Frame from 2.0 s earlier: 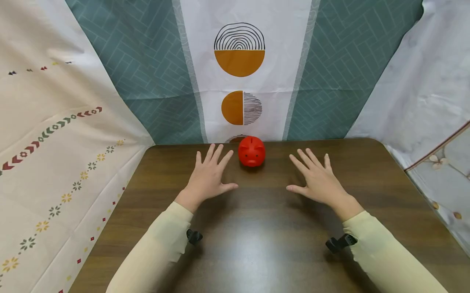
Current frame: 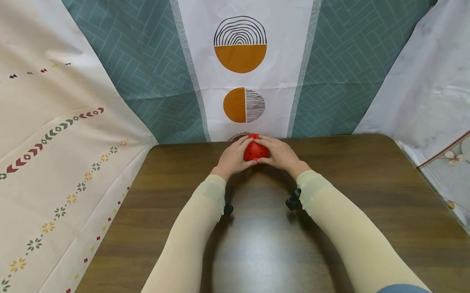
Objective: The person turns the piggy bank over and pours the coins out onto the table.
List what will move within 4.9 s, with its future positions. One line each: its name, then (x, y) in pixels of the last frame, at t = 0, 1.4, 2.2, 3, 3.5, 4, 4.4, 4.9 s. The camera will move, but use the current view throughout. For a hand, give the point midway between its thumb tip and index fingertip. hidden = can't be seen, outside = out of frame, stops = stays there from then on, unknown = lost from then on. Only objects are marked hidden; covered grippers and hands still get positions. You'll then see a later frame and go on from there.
red piggy bank: (256, 149) (260, 163) (266, 177) (267, 180) stops
left hand: (252, 150) (257, 165) (262, 179) (264, 184) (264, 184) (262, 185) stops
right hand: (255, 151) (259, 166) (265, 181) (267, 186) (267, 186) (269, 187) (269, 187) (269, 182)

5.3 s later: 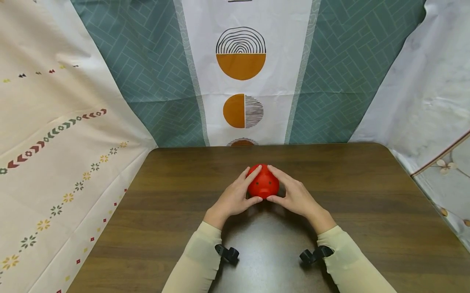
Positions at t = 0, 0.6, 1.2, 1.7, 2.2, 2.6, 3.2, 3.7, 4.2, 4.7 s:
left hand: (259, 184) (259, 185) (260, 184) (260, 182) (261, 177) (260, 173) (250, 166) (249, 166) (251, 167) (254, 168)
right hand: (266, 184) (265, 186) (264, 186) (265, 183) (267, 179) (269, 175) (265, 181) (263, 181) (267, 176) (272, 171)

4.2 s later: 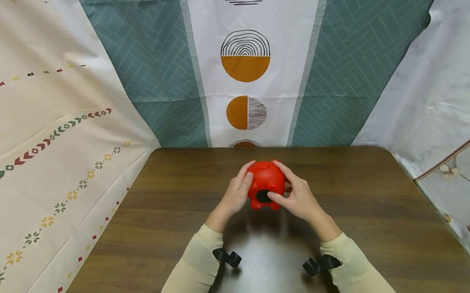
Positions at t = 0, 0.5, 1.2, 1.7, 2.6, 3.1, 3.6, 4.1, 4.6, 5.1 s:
round black plug: (264, 196) (268, 189) (270, 186) (266, 186) (266, 185) (268, 185) stops
left hand: (253, 168) (257, 170) (267, 184) stops
right hand: (269, 178) (275, 172) (276, 170) (274, 172) (270, 177) (268, 189) stops

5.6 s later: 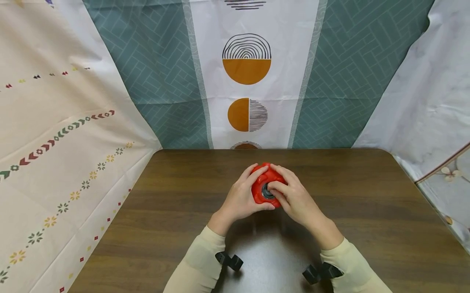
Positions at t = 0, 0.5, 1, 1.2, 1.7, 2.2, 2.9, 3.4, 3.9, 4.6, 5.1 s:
left hand: (270, 186) (269, 185) (270, 186) (271, 187) (271, 188) (270, 187) (271, 187) (270, 189) (269, 190) (269, 194) (270, 196)

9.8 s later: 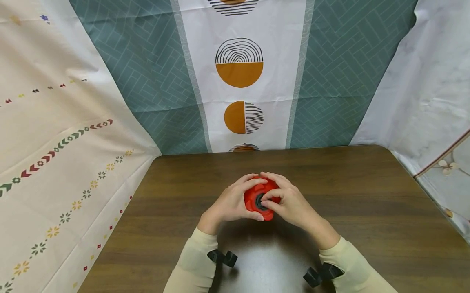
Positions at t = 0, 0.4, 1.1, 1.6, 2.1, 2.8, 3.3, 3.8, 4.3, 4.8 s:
round black plug: (263, 202) (263, 202) (263, 202) (262, 200) (262, 201) (270, 198) (286, 197) (303, 197) (339, 192) (350, 195)
right hand: (260, 204) (260, 204) (261, 204) (260, 203) (259, 204) (266, 202) (284, 201) (303, 200) (338, 194) (349, 196)

